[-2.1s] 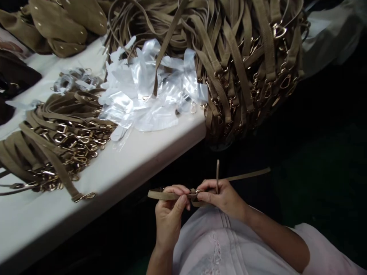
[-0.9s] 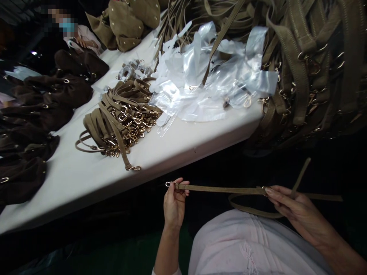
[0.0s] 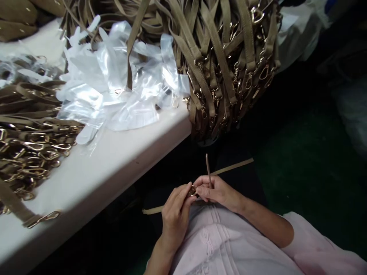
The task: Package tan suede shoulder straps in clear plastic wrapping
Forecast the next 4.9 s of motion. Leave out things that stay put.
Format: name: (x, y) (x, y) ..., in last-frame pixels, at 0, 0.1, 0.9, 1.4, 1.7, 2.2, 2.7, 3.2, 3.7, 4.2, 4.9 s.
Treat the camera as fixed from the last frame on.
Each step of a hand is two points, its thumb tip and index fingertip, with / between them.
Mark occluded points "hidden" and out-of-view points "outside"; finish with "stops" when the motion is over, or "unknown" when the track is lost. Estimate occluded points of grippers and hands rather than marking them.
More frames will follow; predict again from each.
tan suede strap with gold buckle and clasp: (175, 201) (176, 202) (173, 202) (196, 184) (189, 188) (180, 193) (178, 192) (168, 209) (151, 194) (165, 195) (180, 203)
long tan suede strap with punched holes: (221, 170) (219, 172) (219, 173) (222, 182) (221, 180) (222, 169) (219, 176) (211, 174) (195, 186) (200, 181) (204, 180)
left hand: (193, 198)/(193, 184) (190, 198)/(188, 184) (197, 194)/(195, 180) (185, 201)/(186, 191) (166, 216)/(169, 211) (145, 213)/(146, 216) (144, 209)/(145, 205) (189, 203)/(189, 189) (155, 197)/(151, 187) (168, 201)/(164, 187) (181, 203)/(180, 195)
right hand: (197, 189)/(195, 192) (201, 185)/(193, 188) (197, 186)/(200, 186) (214, 165)/(218, 162) (214, 161)/(217, 160) (213, 170)/(217, 164) (206, 182)/(208, 180) (192, 202)/(187, 192) (191, 195)/(190, 208) (188, 189)/(188, 200) (183, 191)/(179, 185)

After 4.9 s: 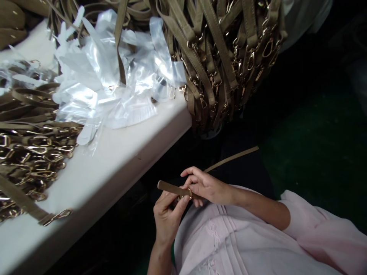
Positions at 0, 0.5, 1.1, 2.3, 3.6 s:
tan suede strap with gold buckle and clasp: (185, 196) (159, 191) (169, 190) (179, 193) (174, 197)
long tan suede strap with punched holes: (206, 172) (199, 184) (199, 185) (205, 166) (198, 182)
left hand: (185, 196)/(184, 188) (154, 189)/(157, 182) (167, 189)/(168, 181) (184, 190)/(186, 180) (186, 185)/(181, 177)
right hand: (186, 184)/(182, 179) (195, 194)/(193, 200) (195, 188)/(183, 182) (189, 175)/(187, 179) (188, 189)/(182, 185)

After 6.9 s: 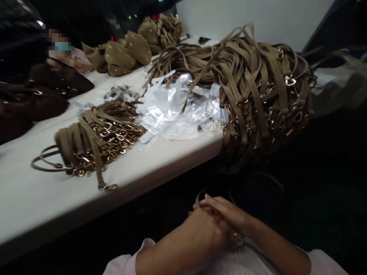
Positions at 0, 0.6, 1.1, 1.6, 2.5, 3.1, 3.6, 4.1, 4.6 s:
tan suede strap with gold buckle and clasp: (221, 225) (188, 219) (188, 222) (192, 213) (208, 234) (204, 234) (209, 221) (204, 225) (204, 230)
long tan suede strap with punched holes: (204, 195) (226, 213) (237, 209) (223, 211) (223, 238) (224, 227) (233, 216) (218, 226) (216, 234)
left hand: (218, 228)/(228, 233) (187, 227)/(189, 223) (181, 233)/(188, 223) (190, 222)/(194, 214) (209, 236)/(211, 212) (204, 239)/(206, 217) (210, 224)/(211, 229) (207, 230)/(209, 231) (209, 236)/(212, 232)
right hand: (207, 196)/(195, 209) (228, 214)/(225, 218) (240, 213)/(235, 213) (224, 216)/(218, 214) (209, 235)/(207, 229) (210, 228)/(211, 231) (236, 227)/(221, 218) (218, 223)/(213, 227) (216, 230)/(217, 238)

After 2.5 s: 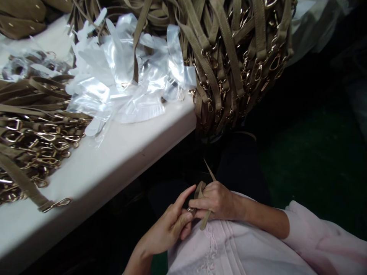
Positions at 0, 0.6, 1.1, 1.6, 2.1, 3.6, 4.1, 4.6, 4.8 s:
tan suede strap with gold buckle and clasp: (192, 209) (190, 209) (192, 197) (188, 201) (189, 204) hidden hidden (179, 211) (176, 209)
long tan suede strap with punched holes: (206, 206) (207, 196) (214, 186) (202, 197) (201, 204) hidden hidden (203, 202) (200, 205)
left hand: (192, 213)/(193, 188) (190, 214)/(190, 193) (193, 199)/(196, 202) (192, 205)/(194, 204) (195, 209)/(197, 204) unknown
right hand: (193, 209)/(192, 203) (194, 201)/(196, 202) (216, 196)/(204, 190) (201, 196)/(197, 199) (200, 201)/(203, 207) unknown

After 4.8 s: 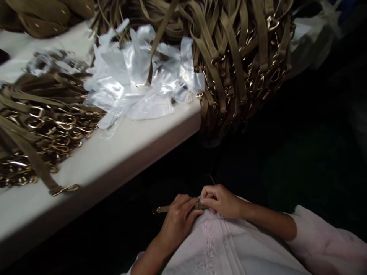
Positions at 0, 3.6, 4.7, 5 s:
tan suede strap with gold buckle and clasp: (178, 206) (151, 184) (185, 180) (181, 169)
long tan suede strap with punched holes: (201, 205) (187, 187) hidden hidden
small clear plastic sleeve: hidden (164, 163) (198, 171) (191, 165)
left hand: (203, 211)/(204, 203) (166, 173)/(169, 172) (203, 179)/(201, 183) (192, 163)/(193, 169)
right hand: (204, 202)/(205, 205) (243, 216)/(241, 218) (210, 175)/(208, 168) (207, 182)/(201, 181)

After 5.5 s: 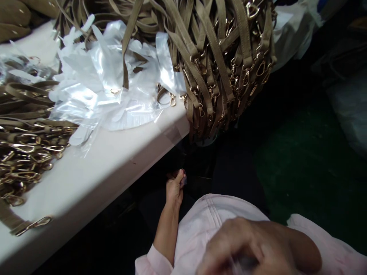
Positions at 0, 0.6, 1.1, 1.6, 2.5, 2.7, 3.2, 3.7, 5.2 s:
tan suede strap with gold buckle and clasp: (171, 176) (171, 177) (171, 176) (177, 177) (190, 181) (194, 181) (192, 179) (194, 178) (196, 174)
small clear plastic sleeve: (181, 172) (182, 173) (182, 170) (190, 175) (196, 161) (196, 163) (195, 166) (198, 164) (204, 158)
left hand: (184, 169)/(182, 170) (184, 169)/(182, 170) (183, 169)/(183, 170) (191, 171)/(190, 172) (192, 180)/(196, 183) (195, 181)/(198, 185) (193, 179)/(196, 182) (195, 180)/(197, 179) (195, 179)/(190, 168)
right hand: outside outside (197, 209)/(204, 212) (192, 182)/(191, 186) (199, 168)/(198, 171) (198, 169)/(196, 172) (194, 173)/(194, 175) (196, 170)/(194, 172) (201, 168)/(197, 172)

